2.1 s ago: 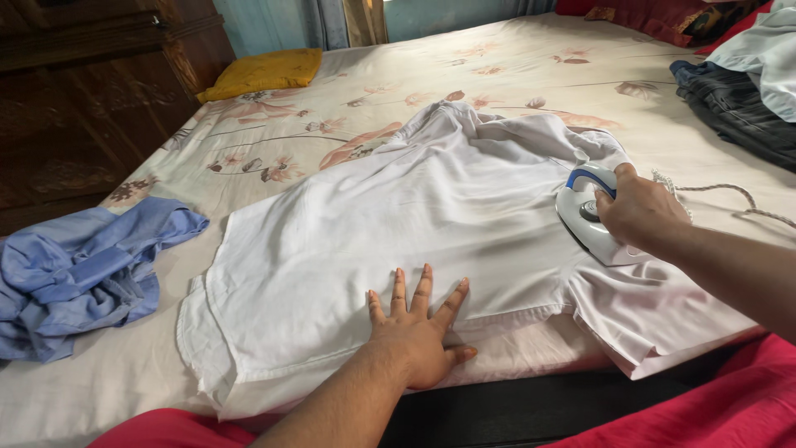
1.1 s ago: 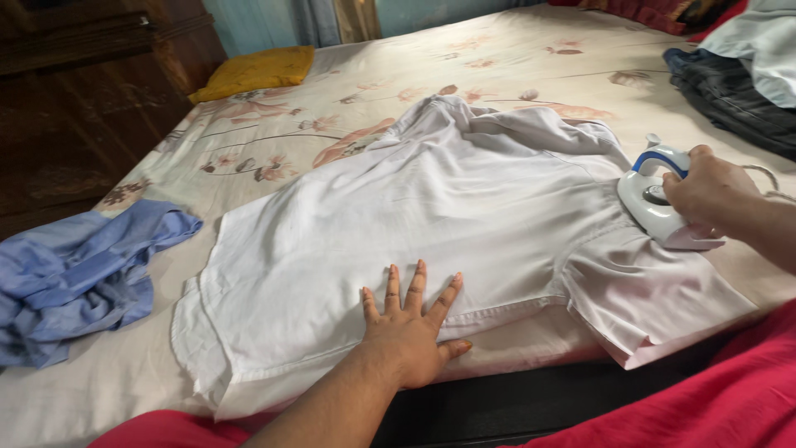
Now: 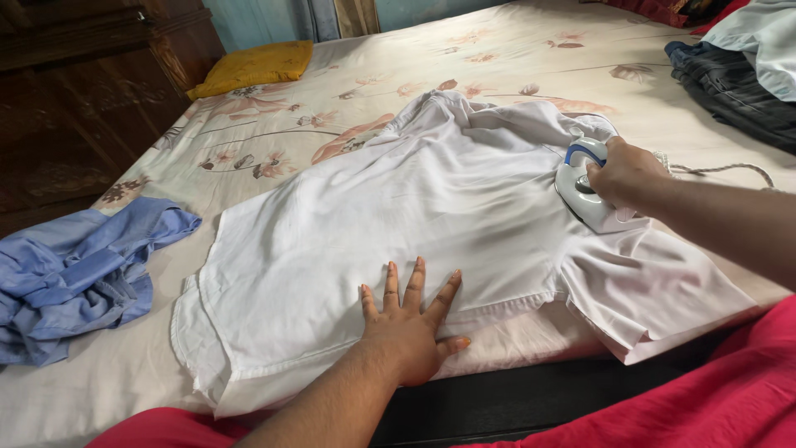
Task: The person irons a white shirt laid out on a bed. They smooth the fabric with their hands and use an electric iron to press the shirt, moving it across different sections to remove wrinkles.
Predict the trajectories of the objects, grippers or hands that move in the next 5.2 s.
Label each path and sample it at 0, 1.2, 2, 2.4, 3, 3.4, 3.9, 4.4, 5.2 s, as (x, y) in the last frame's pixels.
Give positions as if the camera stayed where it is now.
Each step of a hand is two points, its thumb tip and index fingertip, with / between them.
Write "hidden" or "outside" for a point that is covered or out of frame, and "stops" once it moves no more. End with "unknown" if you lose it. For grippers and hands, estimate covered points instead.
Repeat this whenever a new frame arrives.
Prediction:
white and blue electric iron: (591, 189) (537, 204) (526, 236) (575, 271) (500, 206) (533, 221) (521, 212) (507, 220) (460, 239)
white short-sleeved shirt: (418, 224) (418, 224) (418, 224) (406, 225) (408, 219) (408, 223) (424, 218) (409, 225) (345, 254)
left hand: (468, 340)/(458, 274) (463, 343)/(455, 277) (465, 344)/(456, 275) (460, 318)/(472, 293) (510, 307)/(524, 280) (530, 317)/(554, 278) (609, 323)/(616, 314) (524, 339)/(529, 307) (417, 319)/(394, 296)
right hand: (588, 170)/(608, 157) (528, 182)/(550, 171) (519, 211)/(539, 200) (570, 250)/(590, 234) (496, 190)/(512, 173) (533, 203)/(549, 190) (513, 189)/(528, 186) (509, 206)/(526, 188) (457, 224)/(476, 210)

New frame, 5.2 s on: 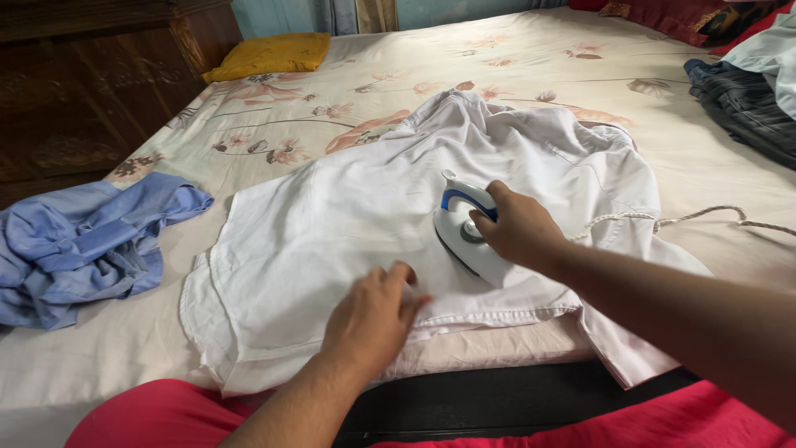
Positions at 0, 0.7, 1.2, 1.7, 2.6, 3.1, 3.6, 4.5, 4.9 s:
white and blue electric iron: (473, 233) (427, 239) (418, 267) (386, 240) (339, 288) (263, 283) (229, 296) (274, 263) (367, 255)
white short-sleeved shirt: (410, 224) (410, 224) (410, 224) (410, 224) (345, 234) (332, 228) (326, 232) (333, 228) (356, 202)
left hand: (427, 308)/(405, 284) (377, 332)/(311, 255) (372, 332)/(306, 257) (303, 316)/(239, 281) (213, 307)/(211, 325) (215, 314)/(212, 327) (213, 317)/(212, 338) (205, 321)/(197, 339) (204, 327)/(198, 343)
right hand: (472, 217)/(491, 205) (422, 223)/(438, 214) (409, 252)/(425, 242) (372, 226)/(387, 215) (326, 275)/(337, 254) (243, 277)/(260, 254) (219, 295)/(237, 271) (258, 253)/(275, 235) (357, 241)/(373, 221)

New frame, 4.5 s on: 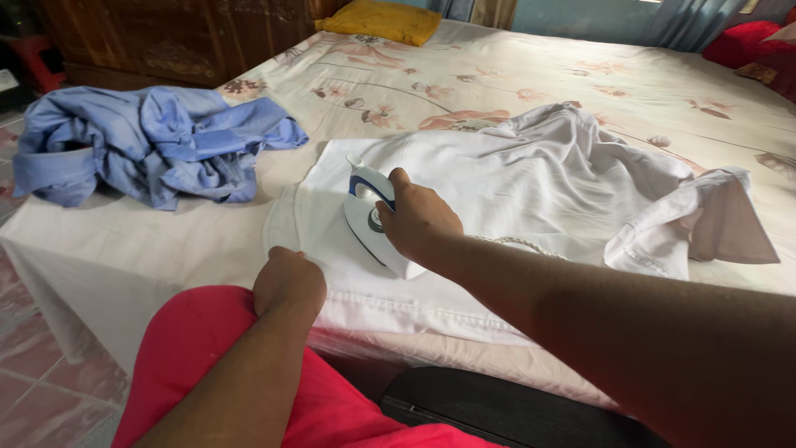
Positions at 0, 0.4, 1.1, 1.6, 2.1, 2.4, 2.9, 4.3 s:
white and blue electric iron: (378, 221) (466, 243) (533, 248) stops
white short-sleeved shirt: (491, 205) (517, 187) (500, 224) (500, 224) (487, 225) (505, 226) (504, 226) (534, 238)
left hand: (300, 254)/(286, 268) (298, 260)/(286, 273) (305, 270)/(294, 274) (309, 266)/(297, 274) (308, 265)/(297, 274) (312, 263)/(301, 274) (311, 265)/(291, 276) (421, 292)/(410, 240)
right hand: (378, 207)/(396, 195) (474, 226)/(491, 212) (540, 228)/(559, 223) (692, 285)/(703, 285) outside (768, 215)/(764, 224) (786, 283)/outside (544, 238)/(549, 190)

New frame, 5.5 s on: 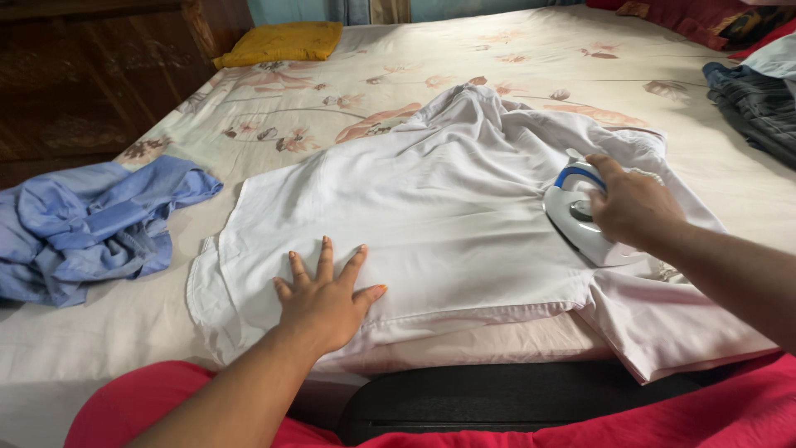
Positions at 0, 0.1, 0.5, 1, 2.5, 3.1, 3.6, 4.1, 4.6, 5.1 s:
white and blue electric iron: (585, 217) (584, 215) (609, 216) (633, 200) (787, 200) stops
white short-sleeved shirt: (435, 224) (435, 224) (435, 224) (435, 224) (439, 223) (444, 224) (443, 223) (422, 183) (432, 180) (430, 185)
left hand: (382, 289)/(360, 248) (392, 282)/(368, 244) (402, 275)/(375, 239) (401, 278)/(375, 241) (371, 344)/(358, 308) (272, 353)/(259, 345) (215, 331)/(205, 325) (239, 140)/(223, 136) (261, 221)/(240, 238) (229, 224)/(210, 228)
right hand: (588, 192)/(592, 159) (582, 191)/(588, 160) (611, 191)/(620, 159) (632, 178)/(638, 148) (709, 292)/(744, 309) (708, 259)/(728, 272) (709, 240)/(722, 250) (644, 87)/(636, 101) (646, 177)/(654, 190) (673, 145)/(691, 146)

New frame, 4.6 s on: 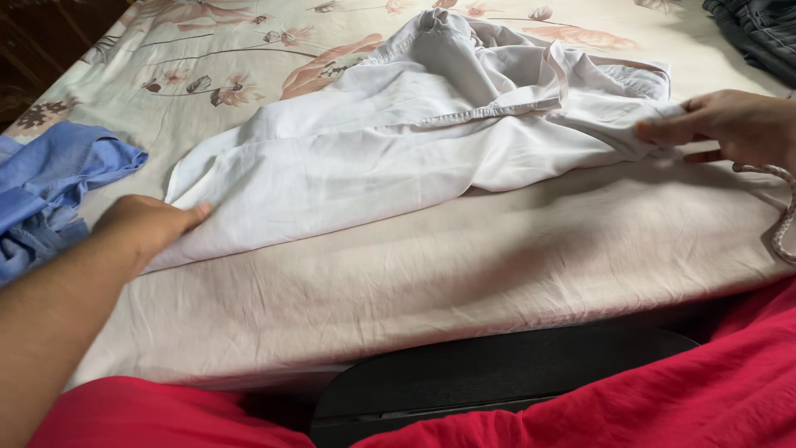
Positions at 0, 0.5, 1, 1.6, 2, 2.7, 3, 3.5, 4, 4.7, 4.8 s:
white and blue electric iron: outside outside outside outside outside outside outside outside (723, 71) (437, 196) (436, 197)
white short-sleeved shirt: (404, 143) (402, 152) (408, 160) (406, 159) (407, 144) (380, 152) stops
left hand: (205, 208)/(184, 229) (161, 218)/(140, 224) (221, 181)/(202, 154) (223, 139)/(211, 141) (277, 160)/(251, 142) (250, 226)/(232, 197) (250, 253)/(224, 223) (338, 264)/(322, 226) (359, 270)/(356, 229) (373, 253)/(361, 226) (376, 236)/(357, 208)
right hand: (649, 120)/(654, 134) (679, 79)/(698, 78) (582, 137)/(575, 114) (574, 109)/(573, 94) (531, 113)/(531, 101) (605, 154)/(607, 132) (711, 138)/(710, 142) (710, 111)/(705, 129) (697, 48)/(694, 83) (410, 160)/(435, 160) (415, 164)/(436, 152)

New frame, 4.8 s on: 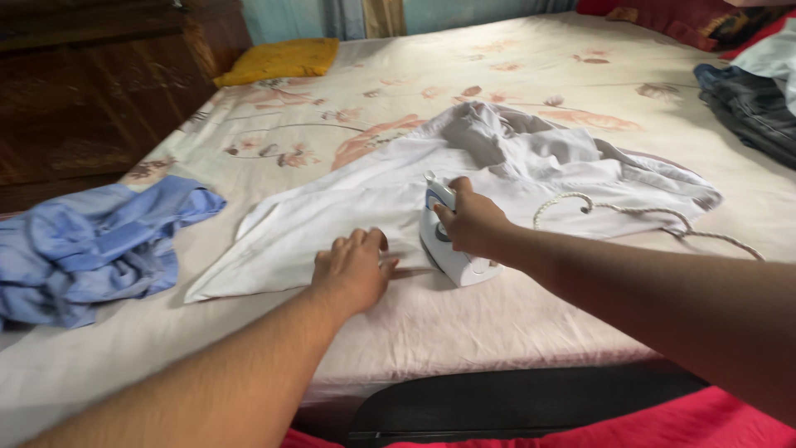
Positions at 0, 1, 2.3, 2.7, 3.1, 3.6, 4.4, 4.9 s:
white and blue electric iron: (451, 238) (432, 216) (469, 216) (469, 191) (500, 212) (511, 191) (540, 199) (537, 189)
right hand: (435, 209)/(452, 201) (422, 192)/(436, 176) (474, 195)/(488, 176) (468, 169)/(476, 152) (496, 192)/(501, 169) (511, 175)/(517, 152) (540, 183)/(548, 157) (536, 172)/(544, 148)

